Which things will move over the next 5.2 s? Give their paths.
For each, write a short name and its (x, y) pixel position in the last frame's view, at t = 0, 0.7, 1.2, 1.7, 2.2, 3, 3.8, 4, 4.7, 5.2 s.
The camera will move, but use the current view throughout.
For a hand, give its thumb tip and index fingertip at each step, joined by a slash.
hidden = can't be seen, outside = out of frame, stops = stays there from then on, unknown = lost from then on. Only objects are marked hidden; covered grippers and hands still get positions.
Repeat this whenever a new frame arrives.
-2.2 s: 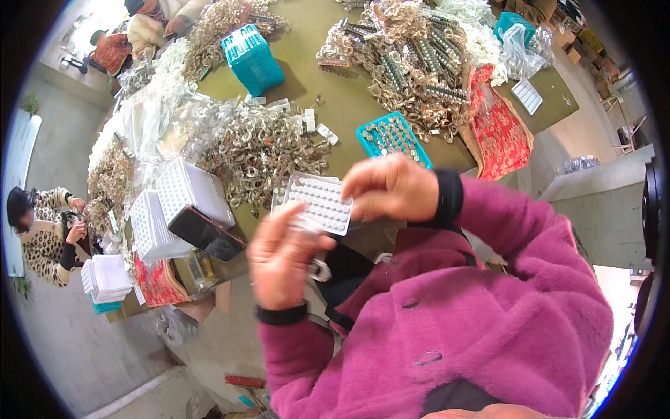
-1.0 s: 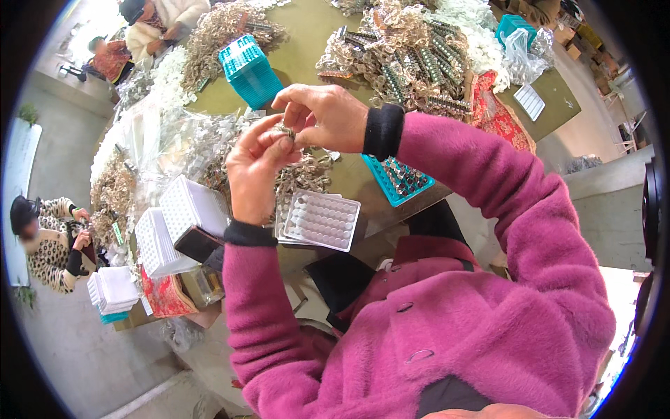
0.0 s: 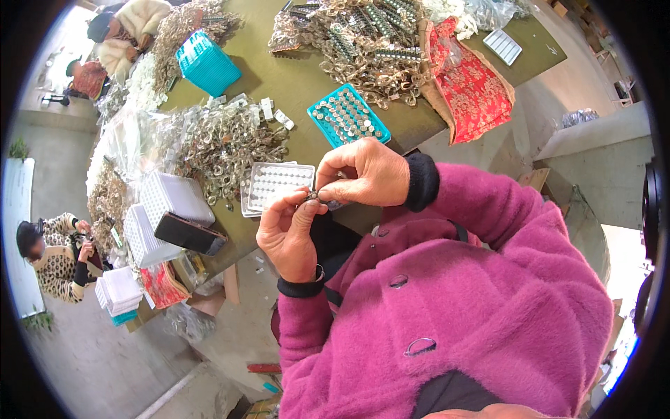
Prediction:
small circuit board with LED wire: (313, 195) (329, 187) (337, 176) (342, 153) (352, 154) (342, 224) (322, 228) (318, 221) (304, 233) (279, 232)
small white battery case: (284, 119) (284, 119) (284, 119) (284, 111) (285, 103) (326, 230) (313, 237) (302, 233) (293, 242) (266, 239)
left hand: (313, 204)/(302, 192) (331, 197)/(319, 186) (341, 188)/(330, 177) (296, 124)/(285, 121) (278, 115)/(271, 101) (343, 229)/(330, 213) (330, 231)/(319, 213) (318, 231)/(304, 214) (310, 236)/(293, 224) (271, 238)/(272, 223)
right hand: (328, 194)/(326, 190) (341, 186)/(338, 181) (348, 176)/(340, 169) (351, 154)/(345, 149) (361, 154)/(356, 151) (358, 219)/(351, 212) (346, 230)/(335, 227) (332, 221)/(322, 212) (312, 225)/(315, 217) (282, 200)/(284, 195)

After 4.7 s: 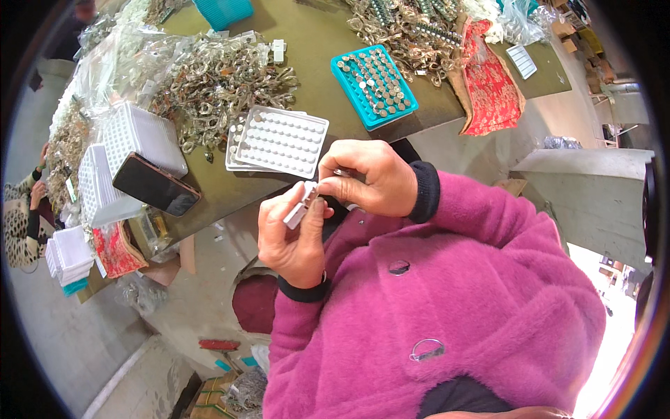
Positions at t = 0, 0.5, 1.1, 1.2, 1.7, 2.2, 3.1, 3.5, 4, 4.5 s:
white dimpled plastic tray: (282, 141) (282, 141) (282, 141) (282, 141) (282, 141) (282, 141) (282, 141) (280, 139) (279, 135) (446, 84)
small circuit board with LED wire: (312, 196) (273, 193) (258, 197) (260, 193) (256, 185) (252, 194) (302, 213) (278, 211) (277, 200) (338, 188)
small white battery case: (300, 205) (249, 198) (233, 196) (237, 194) (235, 185) (234, 200) (298, 212) (265, 211) (264, 196) (353, 180)
left hand: (318, 201)/(301, 184) (263, 199)/(265, 181) (255, 198)/(250, 184) (257, 197)/(253, 183) (254, 186)/(250, 172) (260, 198)/(242, 183) (308, 220)/(303, 202) (269, 216)/(270, 197) (265, 206)/(269, 185) (333, 191)/(335, 170)
right hand: (325, 187)/(329, 179) (288, 153)/(291, 148) (263, 139)/(261, 133) (262, 150)/(259, 143) (259, 169)/(254, 152) (257, 192)/(266, 194) (321, 218)/(313, 213) (317, 181)/(310, 167) (326, 165)/(315, 157) (483, 145)/(484, 137)

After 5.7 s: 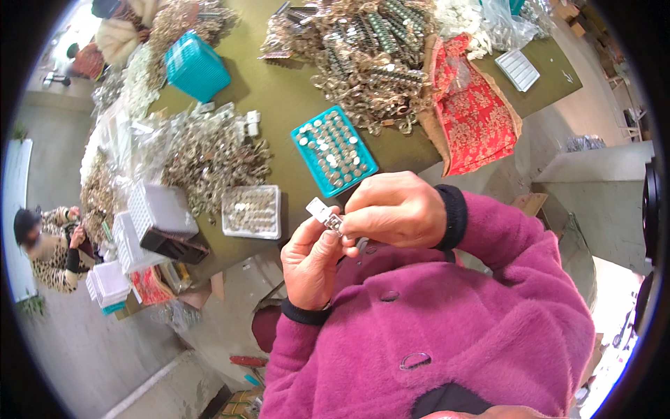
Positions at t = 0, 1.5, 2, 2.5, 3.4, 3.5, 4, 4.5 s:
small circuit board with LED wire: (334, 222) (272, 266) (258, 255) (254, 248) (249, 253) (250, 256) (265, 269) (261, 265)
small white battery case: (323, 214) (263, 260) (250, 253) (245, 246) (240, 254) (241, 256) (259, 271) (252, 265)
left hand: (328, 232)/(332, 209) (272, 271)/(271, 257) (255, 260)/(252, 246) (250, 254)/(248, 238) (254, 258)/(244, 244) (256, 261)/(244, 247) (271, 278)/(260, 270) (265, 271)/(252, 253)
right hand: (364, 229)/(355, 222) (277, 269)/(276, 262) (263, 228)/(260, 222) (259, 222)/(258, 216) (255, 250)/(259, 247) (257, 258)/(264, 259) (264, 272)/(280, 278) (266, 267)/(273, 271)

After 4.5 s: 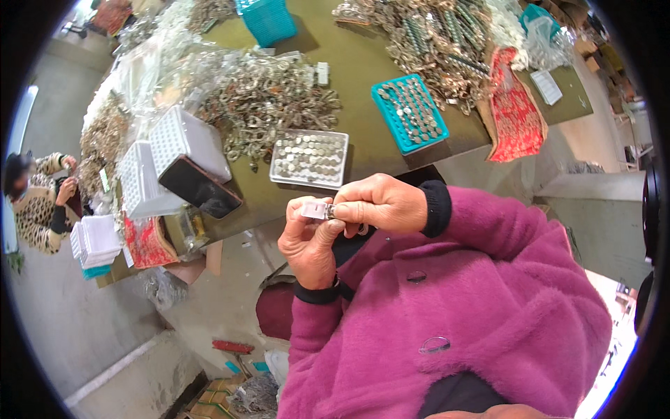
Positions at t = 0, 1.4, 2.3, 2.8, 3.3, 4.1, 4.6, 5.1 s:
small circuit board with LED wire: (329, 212) (417, 179) (444, 171) (426, 194) (412, 199) (415, 209) hidden hidden
small white battery case: (317, 211) (407, 178) (430, 175) (421, 195) (408, 198) (411, 207) hidden hidden
left hand: (333, 219)/(317, 198) (407, 183)/(402, 172) (424, 177)/(421, 161) (412, 195)/(413, 182) (400, 197)/(403, 183) (407, 207)/(410, 196) (157, 105)/(153, 95) (224, 95)/(213, 87)
right hand: (339, 212)/(338, 222) (498, 113)/(495, 111) (465, 168)/(467, 161) (442, 198)/(444, 190) (430, 200)/(433, 191) (424, 210)/(429, 202) (443, 166)/(438, 158) (353, 70)/(350, 63)

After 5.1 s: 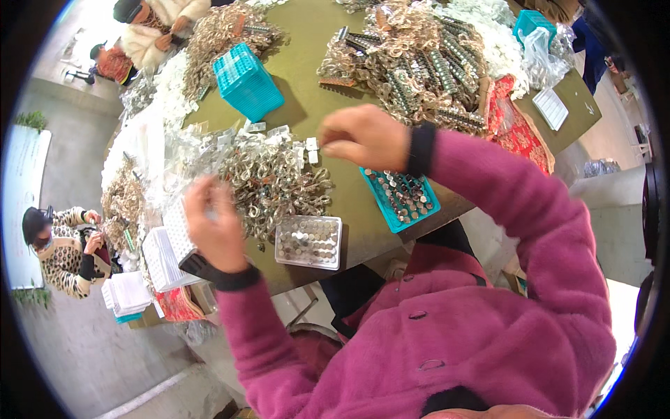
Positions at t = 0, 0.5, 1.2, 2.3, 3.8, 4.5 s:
small circuit board with LED wire: hidden (283, 121) (322, 227) (394, 255) (398, 241) (424, 228)
small white battery case: (312, 150) (312, 150) (312, 150) (312, 150) (312, 150) (309, 136)
left hand: (221, 190)/(210, 183) (285, 231)/(275, 218) (326, 231)/(316, 210) (395, 262)/(387, 252) (400, 257)/(389, 243) (307, 148)/(300, 134)
right hand: (337, 152)/(334, 143) (290, 125)/(284, 122) (333, 223)/(330, 211) (412, 256)/(407, 249) (409, 244)/(400, 235) (434, 230)/(432, 227)

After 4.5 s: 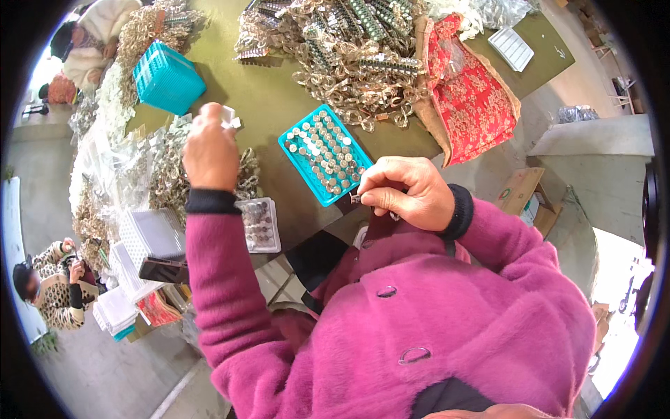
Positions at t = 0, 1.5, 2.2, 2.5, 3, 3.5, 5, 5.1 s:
small circuit board with LED wire: (356, 198) (313, 288) (313, 276) (315, 277) (318, 277) (312, 276) (273, 261) (275, 261)
small white battery case: (229, 118) (300, 298) (296, 287) (305, 287) (312, 288) (298, 287) (260, 262) (262, 262)
left hand: (229, 131)/(219, 119) (317, 286)/(303, 275) (309, 280)/(297, 265) (321, 279)/(305, 269) (325, 281)/(311, 277) (311, 283)/(296, 268) (273, 262)/(269, 254) (274, 262)/(270, 255)
right hand: (368, 199)/(365, 195) (328, 293)/(320, 292) (328, 277)/(326, 275) (330, 276)/(330, 272) (325, 275)/(329, 272) (322, 275)/(329, 277) (273, 208)/(270, 203) (272, 209)/(270, 204)

